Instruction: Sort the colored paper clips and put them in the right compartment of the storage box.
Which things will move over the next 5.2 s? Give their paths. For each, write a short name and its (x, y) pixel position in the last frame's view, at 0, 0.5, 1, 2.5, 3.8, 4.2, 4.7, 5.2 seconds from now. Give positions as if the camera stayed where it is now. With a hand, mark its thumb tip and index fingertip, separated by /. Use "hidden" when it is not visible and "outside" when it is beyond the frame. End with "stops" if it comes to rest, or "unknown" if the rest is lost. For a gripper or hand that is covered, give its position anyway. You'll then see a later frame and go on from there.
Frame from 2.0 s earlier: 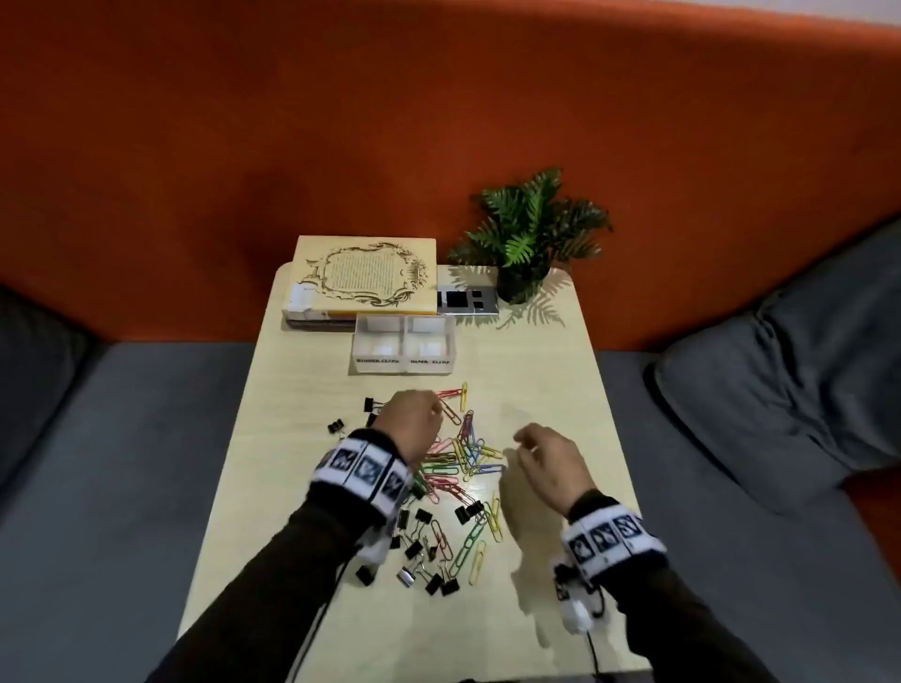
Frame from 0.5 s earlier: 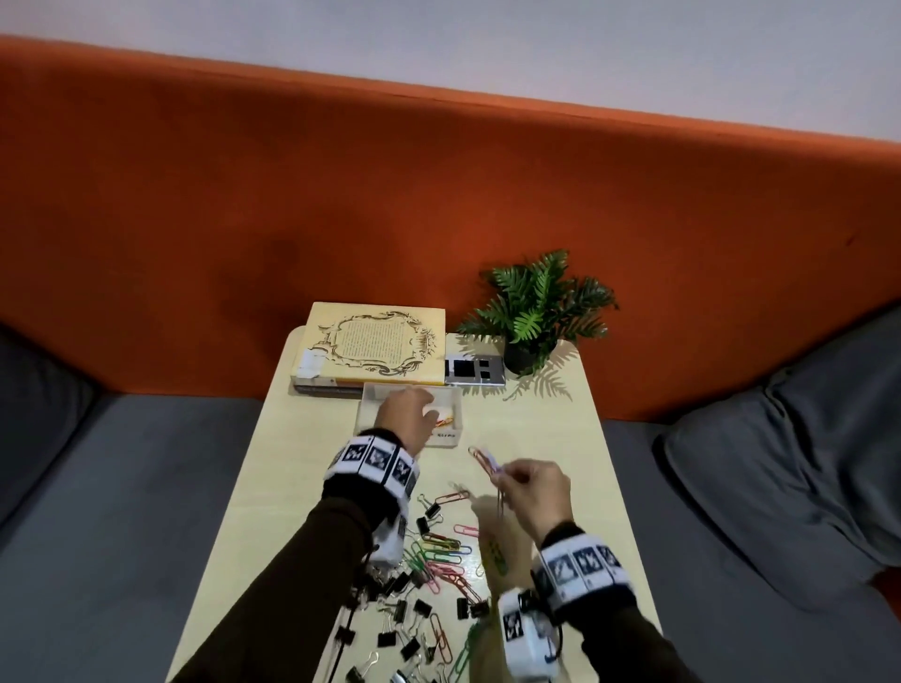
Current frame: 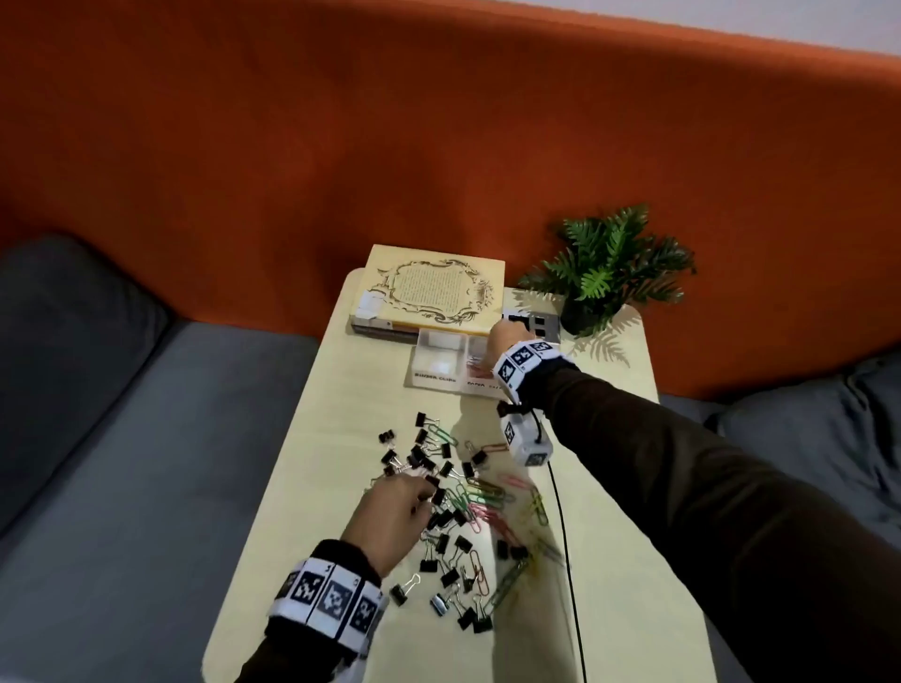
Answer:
pile of colored paper clips: (489, 504) (489, 504) (487, 520) (524, 483) (525, 477) (533, 481) stops
pile of black binder clips: (439, 507) (418, 506) (417, 504) (396, 494) (391, 496) (392, 490) (408, 510) (422, 510)
left hand: (430, 496)/(439, 483) (440, 489)/(470, 438) (419, 525)/(448, 467) (411, 618)/(463, 539) (439, 512)/(484, 462) (430, 573)/(482, 528) (392, 567)/(447, 509) (489, 580)/(540, 544)
right hand: (488, 360)/(498, 356) (542, 492)/(514, 441) (479, 472)/(447, 427) (494, 579)/(483, 522) (505, 566)/(508, 504) (491, 625)/(488, 553) (506, 575)/(506, 517) (570, 621)/(563, 561)

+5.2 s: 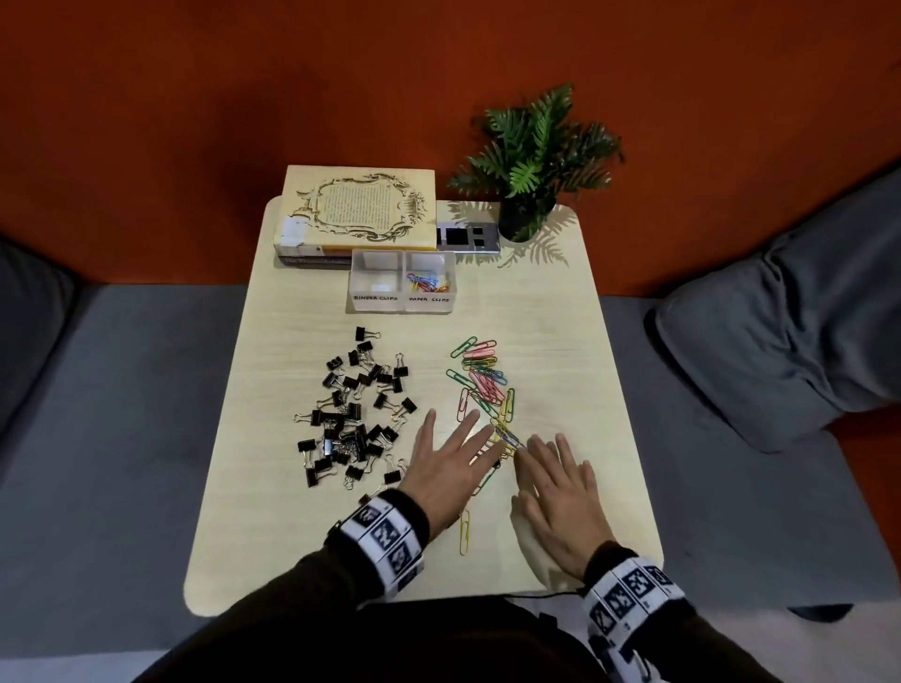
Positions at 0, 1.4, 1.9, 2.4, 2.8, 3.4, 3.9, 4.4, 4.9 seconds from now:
pile of colored paper clips: (483, 380) (483, 380) (490, 382) (480, 388) (480, 392) (448, 380) (448, 380) (441, 395) (477, 396)
small bunch of colored paper clips: hidden hidden hidden hidden (494, 395) (481, 361) (430, 271) hidden hidden
left hand: (452, 475)/(495, 435) (429, 427)/(431, 430) (470, 374)/(496, 346) (459, 372)/(454, 364) (438, 373)/(447, 375) (434, 273)/(449, 270) (394, 368)/(411, 359) (370, 488)/(389, 428) (447, 417)/(455, 372)
right hand: (526, 492)/(518, 446) (482, 490)/(473, 438) (500, 419)/(487, 385) (489, 409)/(499, 393) (505, 404)/(497, 399) (497, 394)/(484, 389) (437, 258)/(444, 261) (469, 403)/(449, 368) (496, 428)/(496, 379)

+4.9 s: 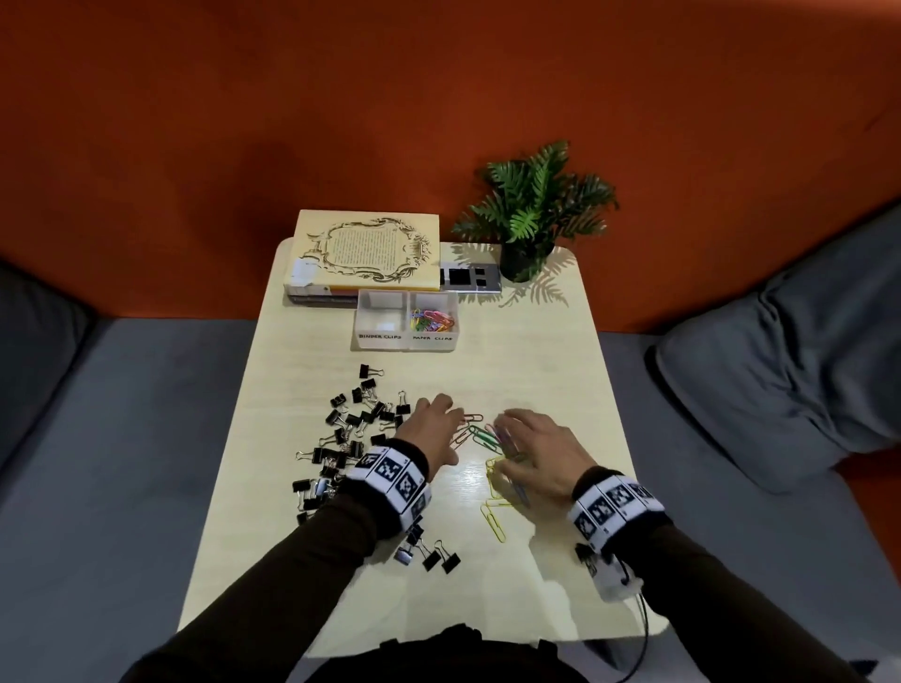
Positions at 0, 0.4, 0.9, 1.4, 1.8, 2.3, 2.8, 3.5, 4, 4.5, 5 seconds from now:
pile of colored paper clips: (479, 437) (474, 439) (475, 433) (468, 422) (468, 422) (484, 439) (499, 434) (482, 375) (434, 319) stops
bunch of green and yellow paper clips: hidden hidden hidden hidden hidden hidden hidden hidden (506, 455) (515, 454) (507, 483)
left hand: (448, 456)/(457, 410) (444, 435)/(451, 427) (440, 356)/(441, 354) (422, 340)/(435, 330) (472, 456)/(447, 422) (457, 444)/(451, 435) (437, 430)/(442, 428) (422, 299)/(425, 296) (436, 424)/(437, 423) (498, 531)/(486, 483) (481, 510)/(483, 506)
right hand: (498, 468)/(498, 418) (483, 455)/(482, 431) (499, 437)/(496, 440) (461, 320)/(457, 319) (479, 372)/(480, 358) (498, 447)/(493, 443) (514, 432)/(506, 433) (493, 385)/(486, 385) (481, 332)/(474, 340) (522, 455)/(520, 449) (516, 497)/(518, 492)

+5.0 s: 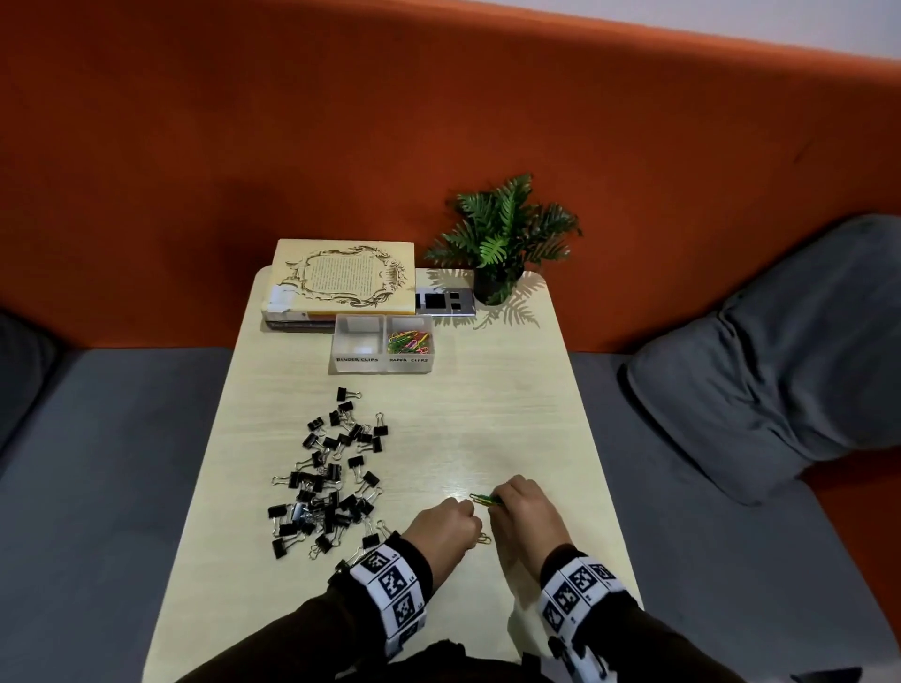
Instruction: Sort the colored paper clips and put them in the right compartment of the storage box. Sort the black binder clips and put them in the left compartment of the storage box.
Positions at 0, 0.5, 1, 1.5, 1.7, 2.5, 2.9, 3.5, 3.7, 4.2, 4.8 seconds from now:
pile of black binder clips: (331, 479) (331, 479) (331, 479) (331, 479) (315, 474) (331, 496) (349, 500) (363, 487) (363, 487) (363, 487) (364, 471)
bunch of green and yellow paper clips: (484, 500) (483, 489) (489, 478) (421, 330) hidden hidden hidden hidden hidden hidden hidden
handful of black binder clips: hidden hidden hidden hidden hidden hidden (325, 500) (311, 477) (326, 372) (361, 340) (361, 340)
left hand: (459, 528)/(461, 525) (454, 520)/(460, 513) (413, 329)/(405, 334) (358, 438)/(362, 421) (305, 475)/(302, 453) (333, 515)/(328, 483) (317, 510)/(331, 491) (317, 488)/(332, 468) (338, 378)/(345, 362) (329, 352)/(329, 354) (358, 500)/(346, 427)
right hand: (493, 514)/(496, 509) (503, 565)/(501, 536) (495, 514)/(507, 502) (426, 330)/(428, 337) (416, 315)/(419, 316) (368, 496)/(343, 472) (371, 449)/(367, 450) (361, 333)/(352, 333) (376, 344)/(367, 335) (378, 408)/(368, 388) (370, 501)/(362, 444)

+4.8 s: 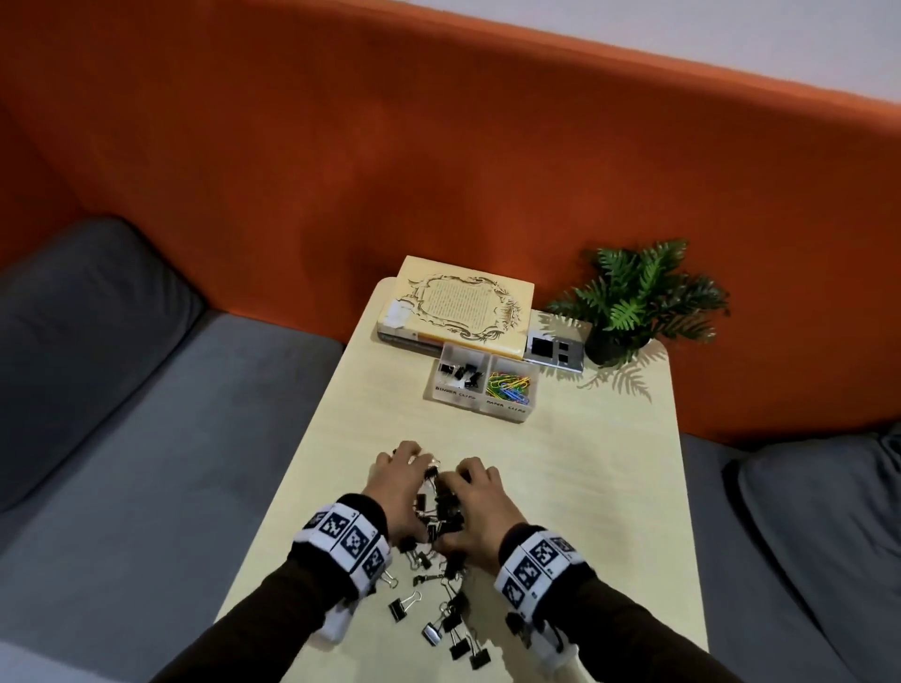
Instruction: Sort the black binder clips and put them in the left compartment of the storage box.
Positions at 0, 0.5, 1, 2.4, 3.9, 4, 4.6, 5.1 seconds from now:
pile of black binder clips: (439, 514) (448, 538) (445, 541) (443, 555) (458, 550) (458, 550) (453, 566) (446, 555)
handful of black binder clips: hidden hidden hidden hidden (489, 389) (478, 360) hidden hidden
left hand: (424, 538)/(428, 458) (420, 490)/(432, 488) (463, 370)/(466, 365) (434, 591)/(416, 517) (433, 387)/(440, 378) (412, 411)/(418, 396) (404, 470)/(412, 453) (422, 576)/(428, 528)
right hand: (437, 546)/(440, 481) (473, 505)/(466, 498) (488, 521)/(483, 514) (464, 564)/(425, 510) (474, 399)/(473, 393) (468, 367)/(466, 361) (437, 506)/(426, 488) (459, 576)/(448, 524)

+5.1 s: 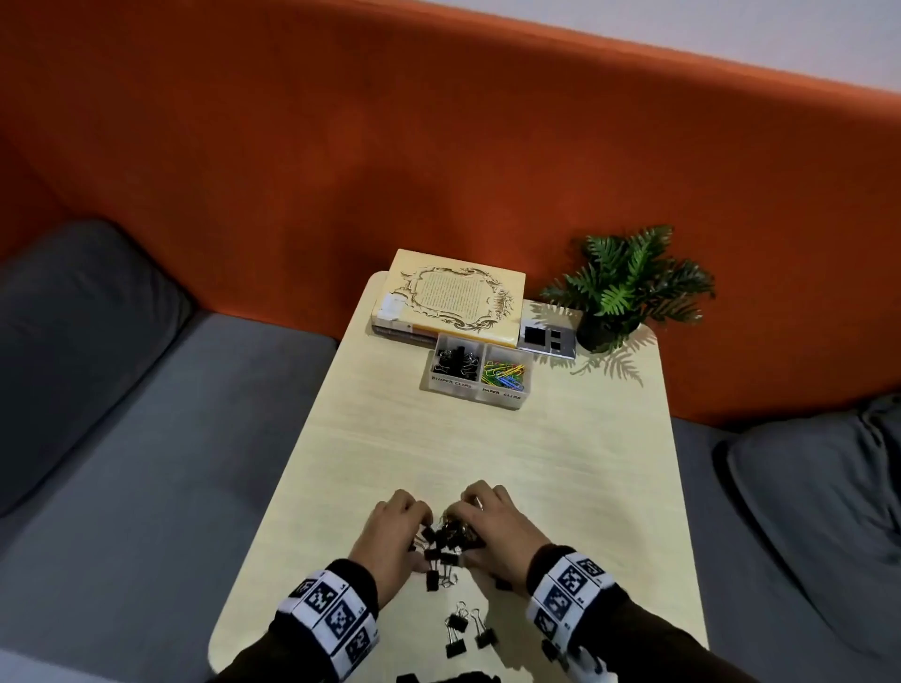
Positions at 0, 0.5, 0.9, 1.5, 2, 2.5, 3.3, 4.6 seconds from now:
pile of black binder clips: (448, 539) (452, 535) (450, 539) (464, 548) (473, 559) (461, 536) (473, 538) (476, 545)
left hand: (425, 561)/(429, 515) (420, 523)/(431, 525) (457, 382)/(466, 383) (439, 465)/(439, 447) (441, 619)/(444, 498) (442, 543)/(455, 515) (464, 355)/(473, 346) (468, 586)/(469, 503)
right hand: (462, 559)/(448, 510) (470, 567)/(466, 521) (482, 540)/(475, 531) (470, 366)/(465, 366) (492, 564)/(490, 480) (479, 541)/(469, 521) (486, 528)/(476, 532) (485, 600)/(474, 503)

